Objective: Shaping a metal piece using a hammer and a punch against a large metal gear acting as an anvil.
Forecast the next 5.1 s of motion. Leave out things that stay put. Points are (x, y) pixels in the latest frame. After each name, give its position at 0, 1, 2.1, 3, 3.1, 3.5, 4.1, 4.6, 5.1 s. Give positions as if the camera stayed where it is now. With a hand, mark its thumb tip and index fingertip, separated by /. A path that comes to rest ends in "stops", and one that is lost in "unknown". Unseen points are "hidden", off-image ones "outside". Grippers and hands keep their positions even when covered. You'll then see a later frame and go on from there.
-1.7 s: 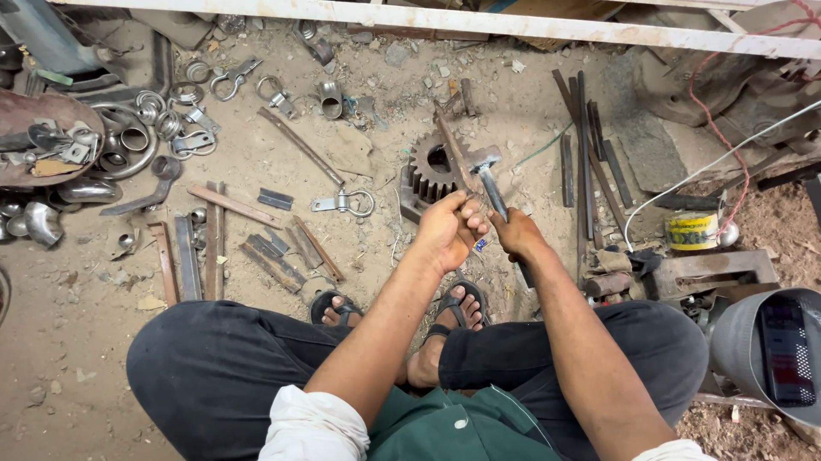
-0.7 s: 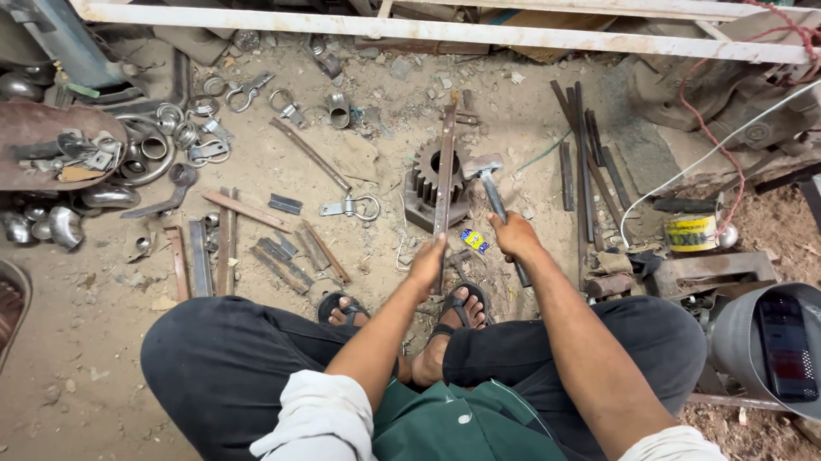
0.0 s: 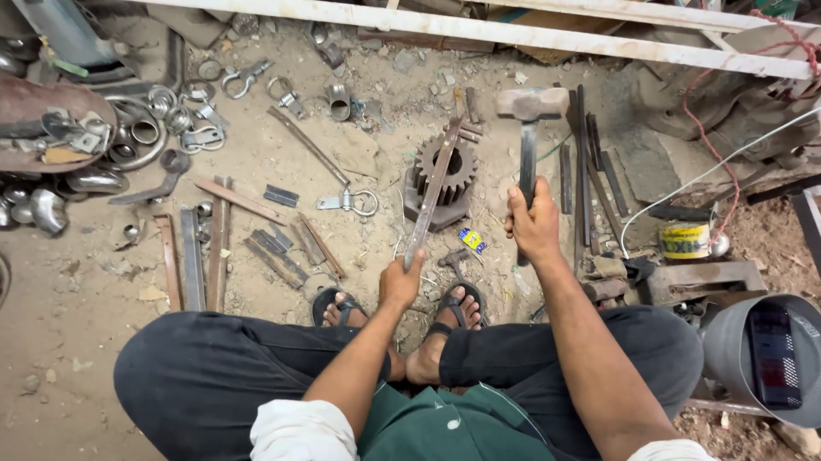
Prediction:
hammer with metal handle: (529, 151) (509, 188) (532, 172) (564, 139) (548, 142) (486, 180) (479, 180) (638, 147) (500, 174)
long dark flat bar with end pins: (434, 190) (430, 200) (450, 195) (437, 217) (438, 217) (434, 221) (430, 222) (430, 215) (428, 210)
left hand: (422, 251)/(411, 268) (422, 255)/(415, 274) (422, 255)/(422, 268) (411, 289)/(417, 307) (411, 288)/(415, 304) (406, 289)/(413, 307) (404, 290)/(411, 308) (404, 288)/(411, 306) (401, 281)/(408, 301)
right hand: (510, 189)/(516, 195) (493, 200)/(504, 209) (522, 192)/(525, 213) (540, 176)/(533, 184) (529, 180)/(524, 188) (486, 202)/(494, 221) (484, 203)/(497, 211) (574, 172)/(561, 175) (496, 199)/(505, 214)

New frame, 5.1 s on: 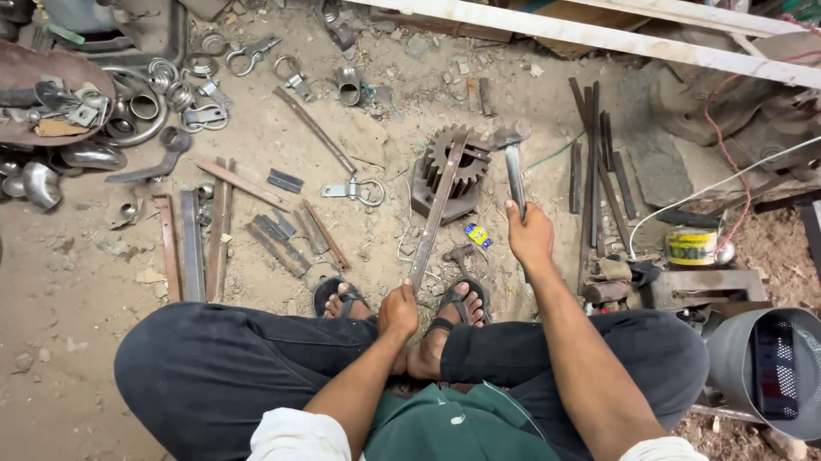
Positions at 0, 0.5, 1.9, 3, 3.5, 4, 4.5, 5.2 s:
hammer with metal handle: (514, 177) (706, 195) (510, 245) hidden hidden hidden hidden (499, 261)
long dark flat bar with end pins: (437, 209) (453, 205) (494, 154) (515, 203) (506, 182) (508, 187) (511, 214) (596, 163)
left hand: (407, 279)/(412, 299) (414, 268)/(415, 287) (492, 168)/(519, 189) (505, 255)/(540, 261) (493, 207)/(520, 216) (499, 210)/(527, 227) (432, 288)/(428, 269) (447, 328)/(448, 305)
right hand: (508, 202)/(517, 217) (619, 205)/(608, 201) (524, 265)/(527, 260) (514, 199)/(490, 179) (531, 179)/(474, 168) (543, 172)/(481, 168) (501, 223)/(499, 203) (585, 172)/(618, 155)

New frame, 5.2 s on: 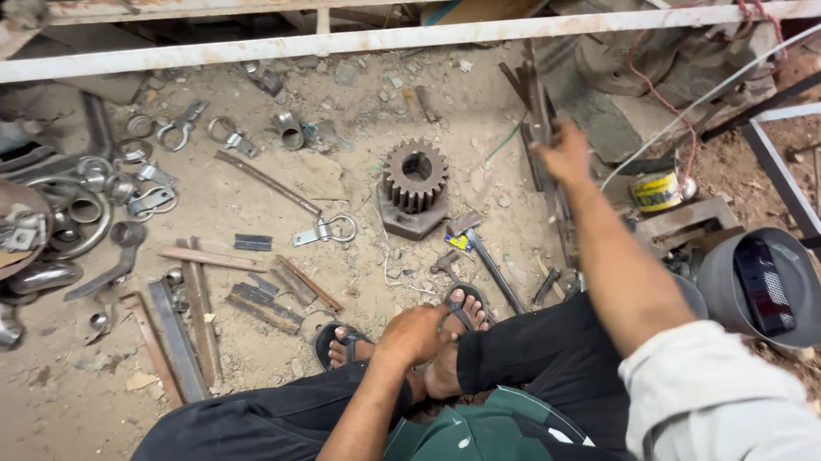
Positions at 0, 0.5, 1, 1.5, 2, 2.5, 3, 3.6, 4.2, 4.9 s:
hammer with metal handle: (486, 259) (486, 259) (479, 244) (482, 226) (440, 203) (452, 203) (454, 203) (446, 205) (446, 201) (441, 199)
short rusty flat bar with hole: (212, 257) (212, 257) (212, 257) (212, 257) (212, 257) (212, 257) (212, 257) (212, 257) (210, 235) (212, 233)
large metal gear: (416, 173) (416, 173) (416, 173) (416, 173) (416, 173) (416, 173) (414, 156) (414, 168) (428, 170) (428, 170)
left hand: (453, 336)/(447, 313) (456, 338)/(450, 317) (455, 343)/(445, 323) (454, 325)/(455, 296) (455, 329)/(445, 312) (452, 291)/(441, 265) (413, 182)/(410, 158) (426, 193)/(415, 175) (230, 242)/(227, 231) (231, 232)/(233, 221)
right hand: (536, 146)/(561, 122) (481, 239)/(488, 231) (494, 262)/(502, 251) (488, 228)/(489, 239) (459, 201)/(453, 221) (456, 199)/(454, 219) (462, 200)/(455, 226) (444, 210)/(452, 230) (441, 222)/(451, 230) (443, 226)/(453, 235)

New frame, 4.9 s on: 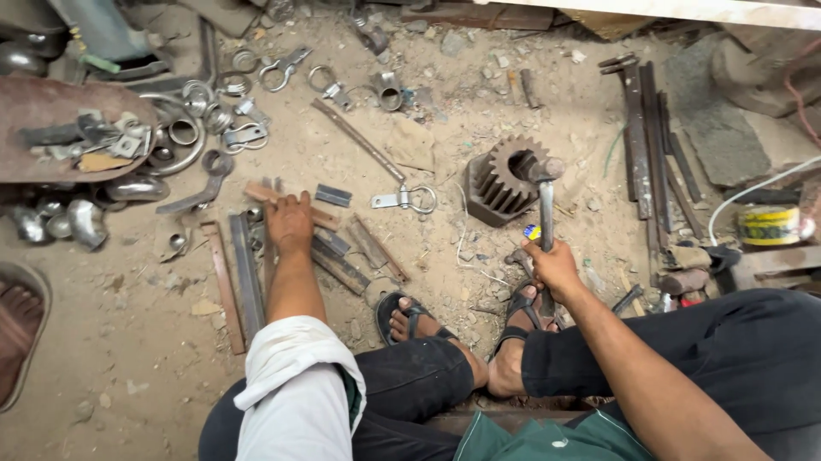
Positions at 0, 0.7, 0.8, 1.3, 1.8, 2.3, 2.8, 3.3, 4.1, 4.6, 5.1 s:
hammer with metal handle: (546, 216) (546, 221) (545, 221) (564, 216) (576, 214) (568, 218) (624, 183) (596, 197) (617, 197) (607, 205) (557, 210)
short rusty flat bar with hole: (291, 205) (304, 192) (306, 175) (473, 251) (520, 214) (521, 204) (525, 202) (520, 203) (519, 201) (513, 201) (552, 218)
left hand: (303, 206)/(306, 196) (289, 200)/(290, 199) (294, 184)/(290, 182) (445, 233)/(460, 235) (499, 219)/(504, 224) (501, 205)/(501, 213) (505, 207)/(519, 222) (504, 206)/(516, 222) (504, 206)/(515, 222) (497, 203)/(509, 220) (521, 208)/(540, 221)
right hand: (523, 242)/(531, 252) (524, 245)/(530, 256) (525, 246)/(530, 254) (567, 244)/(573, 238) (574, 241)/(578, 242) (563, 247)/(565, 243) (615, 228)/(610, 235) (587, 232)/(592, 253) (605, 236)/(611, 254) (595, 238)/(598, 257) (557, 239)/(568, 245)

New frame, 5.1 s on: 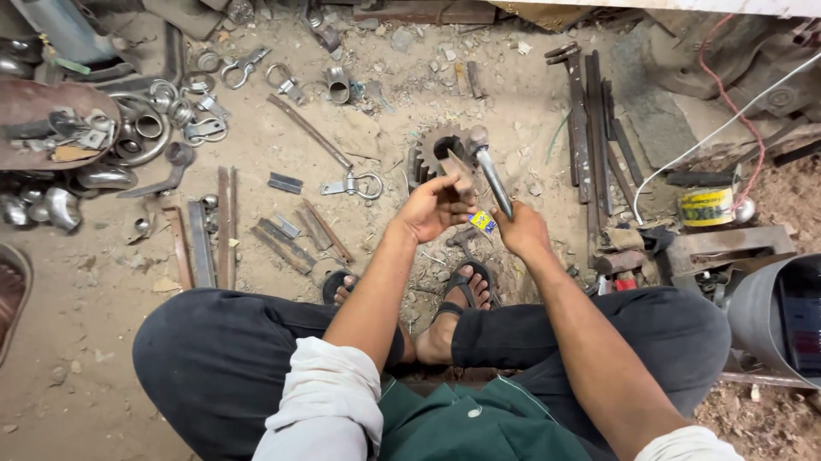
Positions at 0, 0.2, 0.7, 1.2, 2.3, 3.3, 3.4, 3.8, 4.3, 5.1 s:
hammer with metal handle: (494, 182) (501, 178) (498, 178) (498, 180) (498, 182) (559, 129) (572, 130) (518, 150) (504, 173) (505, 153)
short rusty flat bar with hole: (458, 179) (457, 173) (455, 183) (446, 182) (456, 198) (456, 177) stops
left hand: (451, 178)/(469, 190) (451, 176)/(462, 190) (452, 191)/(466, 202) (444, 188)/(455, 203) (453, 222)/(469, 223) (451, 190)/(463, 208) stops
right hand: (493, 210)/(507, 217) (498, 205)/(507, 216) (497, 206)/(512, 213) (497, 208)/(511, 217) (497, 211)/(511, 218) (547, 174)/(533, 193) (550, 172)/(534, 187) (523, 182)/(519, 210) (505, 196)/(512, 223) (504, 183)/(509, 210)

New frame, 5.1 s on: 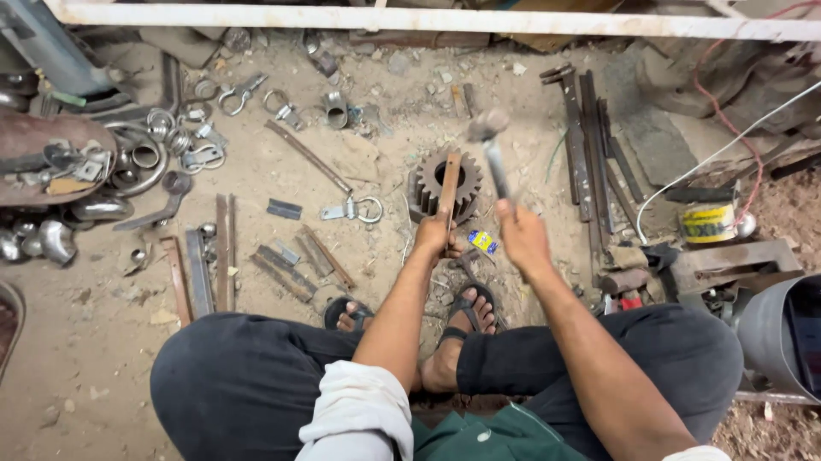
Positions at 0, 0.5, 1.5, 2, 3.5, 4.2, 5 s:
hammer with metal handle: (496, 170) (483, 181) (486, 194) (486, 194) (497, 256) stops
short rusty flat bar with hole: (446, 195) (443, 191) (432, 184) (431, 184) (418, 187) stops
left hand: (440, 202)/(452, 221) (439, 200)/(452, 220) (425, 202)/(435, 222) (424, 203)/(435, 223) (411, 206)/(421, 227) stops
right hand: (497, 200)/(502, 226) (500, 200)/(498, 207) (478, 222)/(491, 232) (477, 223)/(490, 234) (567, 234)/(576, 204) outside outside

